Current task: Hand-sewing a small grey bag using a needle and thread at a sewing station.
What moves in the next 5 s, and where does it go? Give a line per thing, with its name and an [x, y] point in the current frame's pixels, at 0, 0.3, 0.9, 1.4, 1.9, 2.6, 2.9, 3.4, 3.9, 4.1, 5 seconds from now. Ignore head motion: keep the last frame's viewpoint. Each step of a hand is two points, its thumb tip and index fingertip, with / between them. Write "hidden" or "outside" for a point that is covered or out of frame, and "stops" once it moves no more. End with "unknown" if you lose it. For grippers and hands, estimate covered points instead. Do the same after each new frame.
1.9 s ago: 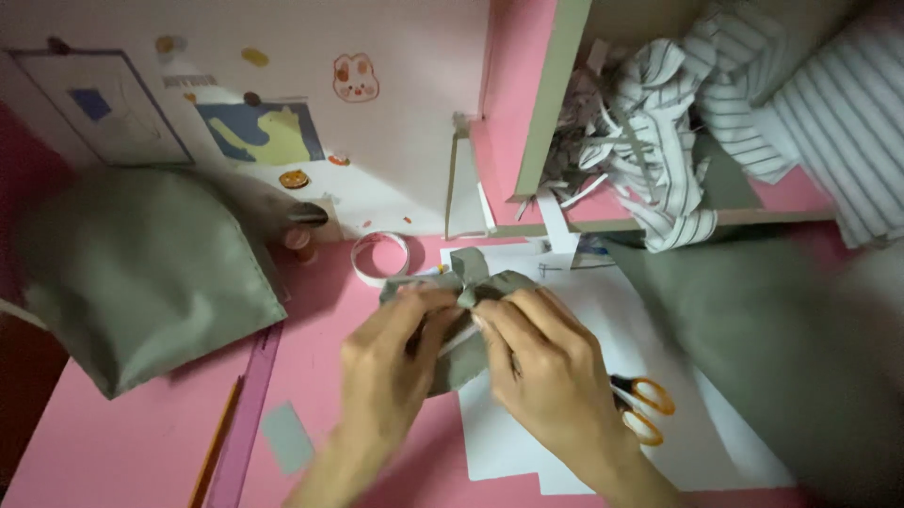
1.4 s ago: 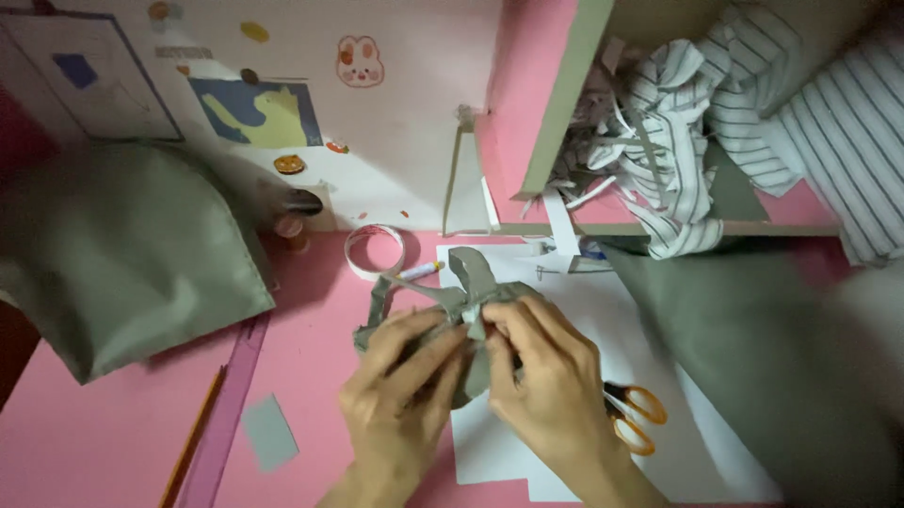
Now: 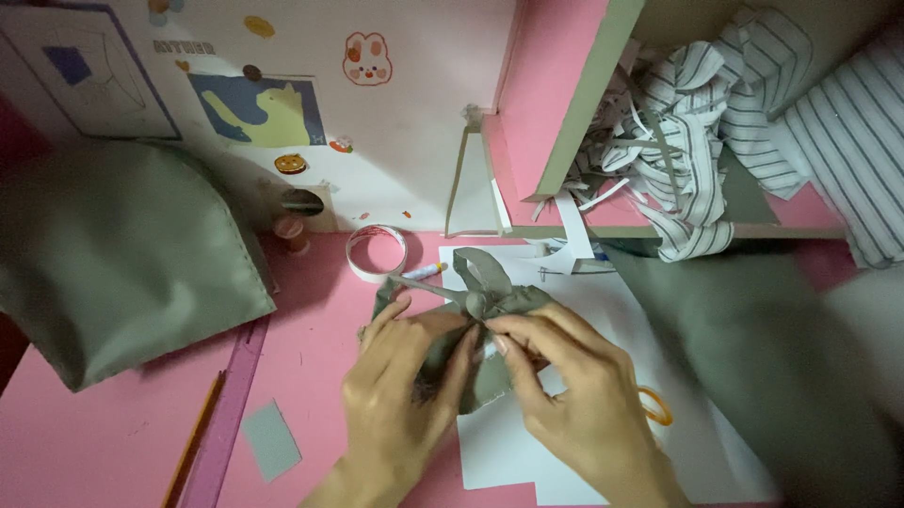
sewing needle with thread: [483, 323] [483, 321] [495, 308] [494, 309] [492, 312] [490, 320] [492, 323] [488, 328] [492, 325] [496, 325] hidden
left hand: [468, 334]/[465, 328] [474, 334]/[474, 325] [469, 328]/[465, 318] [464, 336]/[459, 310] [466, 328]/[469, 310] [467, 334]/[475, 311] [468, 334]/[486, 318] [467, 333]/[469, 325] [466, 333]/[469, 318] [471, 336]/[453, 308] [473, 346]/[479, 338]
right hand: [504, 341]/[490, 327] [503, 341]/[488, 328] [520, 333]/[504, 326] [513, 335]/[497, 331] [512, 331]/[500, 330] [513, 331]/[494, 327] [509, 332]/[502, 333] [502, 332]/[499, 333] [508, 341]/[511, 353] [514, 334]/[511, 344] [508, 340]/[503, 358]

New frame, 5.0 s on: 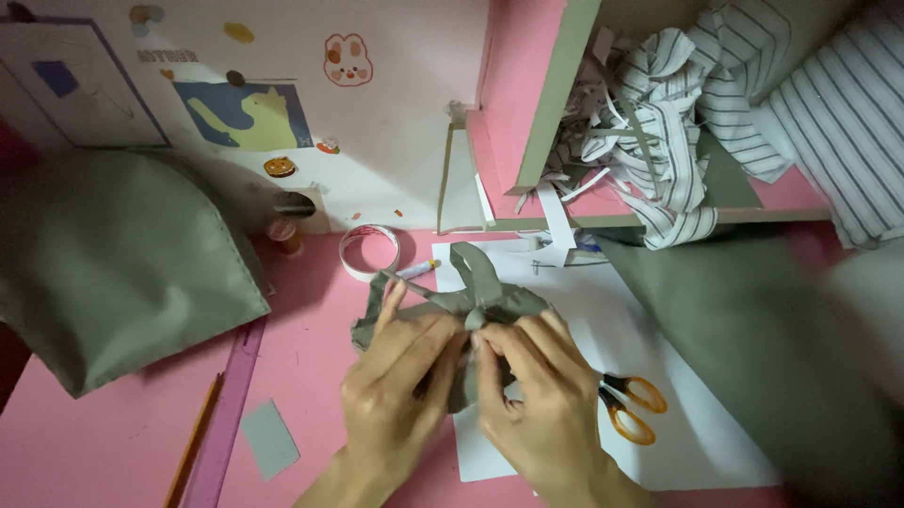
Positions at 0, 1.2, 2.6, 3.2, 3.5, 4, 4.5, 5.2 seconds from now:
small grey fabric bag: [460, 343] [451, 335] [453, 339] [454, 333] [461, 330] [474, 342] [473, 325] [465, 337]
sewing needle with thread: hidden hidden hidden hidden [500, 273] [529, 257] [513, 328] [505, 354]
left hand: [454, 338]/[458, 330] [436, 331]/[451, 328] [446, 347]/[464, 328] [458, 346]/[473, 332] [464, 358]/[477, 339] [473, 372]/[495, 358] [481, 366]/[492, 354] [484, 368]/[486, 362]
right hand: [487, 331]/[483, 349] [481, 346]/[486, 367] [466, 311]/[469, 319] [467, 315]/[474, 324] [502, 263]/[508, 265] [528, 236]/[539, 234] [547, 322]/[525, 324] [525, 358]/[520, 352]

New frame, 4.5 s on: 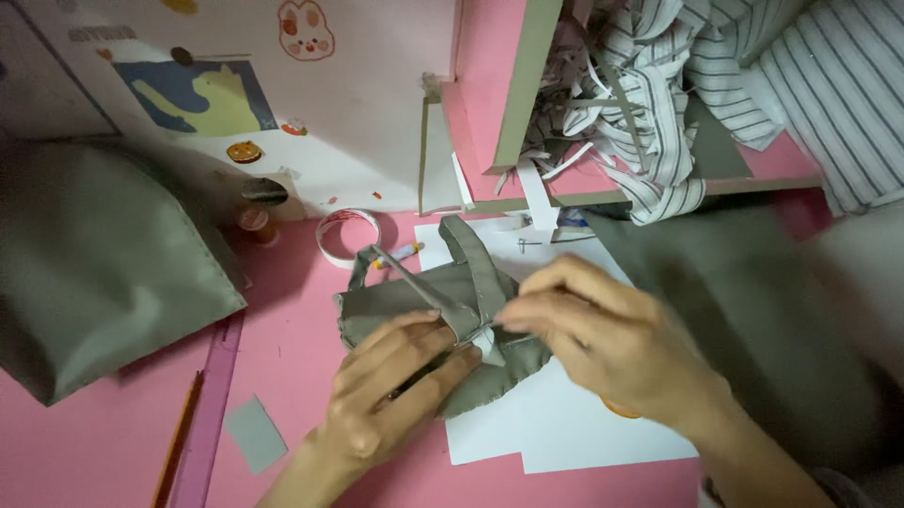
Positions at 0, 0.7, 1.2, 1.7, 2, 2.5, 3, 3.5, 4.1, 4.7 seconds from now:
small grey fabric bag: [449, 325] [442, 337] [450, 337] [450, 339] [454, 341] [445, 338] [444, 340] stops
sewing needle with thread: [493, 325] [486, 351] [482, 351] [473, 352] [478, 354] [477, 351] [464, 343] [466, 347] [471, 353] [457, 340]
left hand: [459, 369]/[471, 354] [463, 370]/[465, 362] [465, 360]/[430, 373] [455, 359]/[420, 364] [461, 362]/[417, 380] [450, 348]/[393, 344] [451, 341]/[396, 350] [455, 351]/[401, 360] [455, 351]/[399, 376] [451, 346]/[411, 301]
right hand: [529, 316]/[505, 320] [507, 354]/[501, 349] [507, 368]/[494, 356] [491, 365]/[483, 350] [495, 364]/[487, 357] [495, 367]/[488, 357] [481, 356]/[474, 344] [484, 356]/[477, 353] [488, 364]/[486, 379] [477, 356]/[484, 367]

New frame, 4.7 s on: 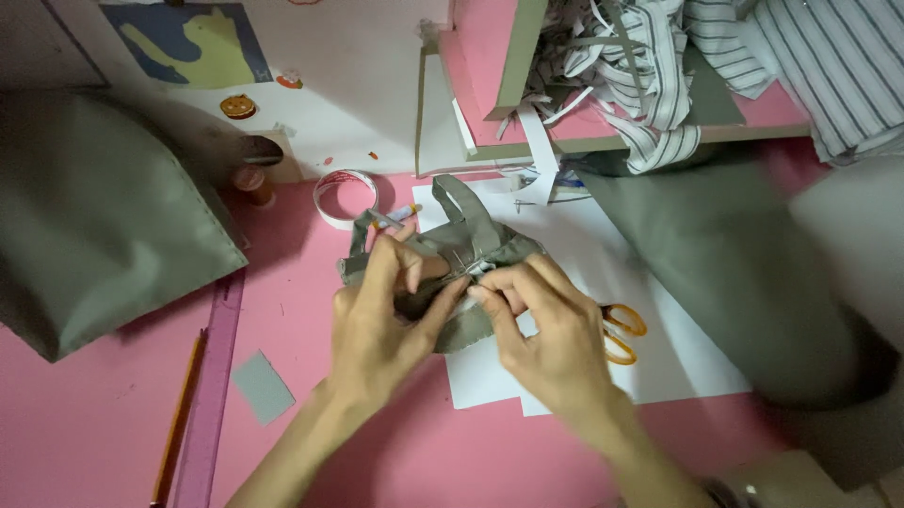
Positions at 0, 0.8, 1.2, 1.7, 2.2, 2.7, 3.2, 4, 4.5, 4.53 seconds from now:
sewing needle with thread: [463, 272] [474, 266] [479, 253] [473, 278] [469, 278] [466, 254] [471, 271] [507, 223] [512, 202] [513, 201]
left hand: [456, 281]/[417, 237] [461, 296]/[427, 301] [454, 288]/[414, 295] [455, 279]/[406, 288] [452, 281]/[428, 295] [445, 280]/[423, 299] [451, 284]/[437, 303] [476, 303]/[437, 312] [479, 306]/[458, 319] [480, 306]/[457, 317]
right hand: [483, 287]/[490, 297] [549, 242]/[496, 268] [561, 265]/[511, 263] [484, 293]/[492, 295] [480, 294]/[489, 304] [469, 259]/[486, 247] [476, 282]/[477, 278] [513, 214]/[522, 213] [504, 190]/[517, 198] [510, 185]/[521, 192]

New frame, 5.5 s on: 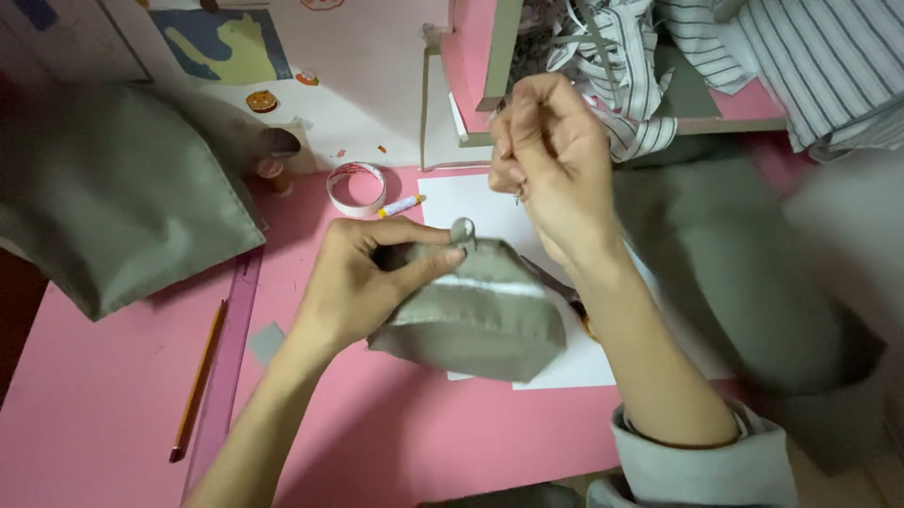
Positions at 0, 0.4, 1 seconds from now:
sewing needle with thread: [511, 120] [516, 181] hidden
left hand: [458, 257]/[458, 239] [444, 259]/[447, 235] [446, 273]/[455, 235]
right hand: [515, 100]/[514, 116] [516, 152]/[514, 154] [601, 303]/[590, 270]

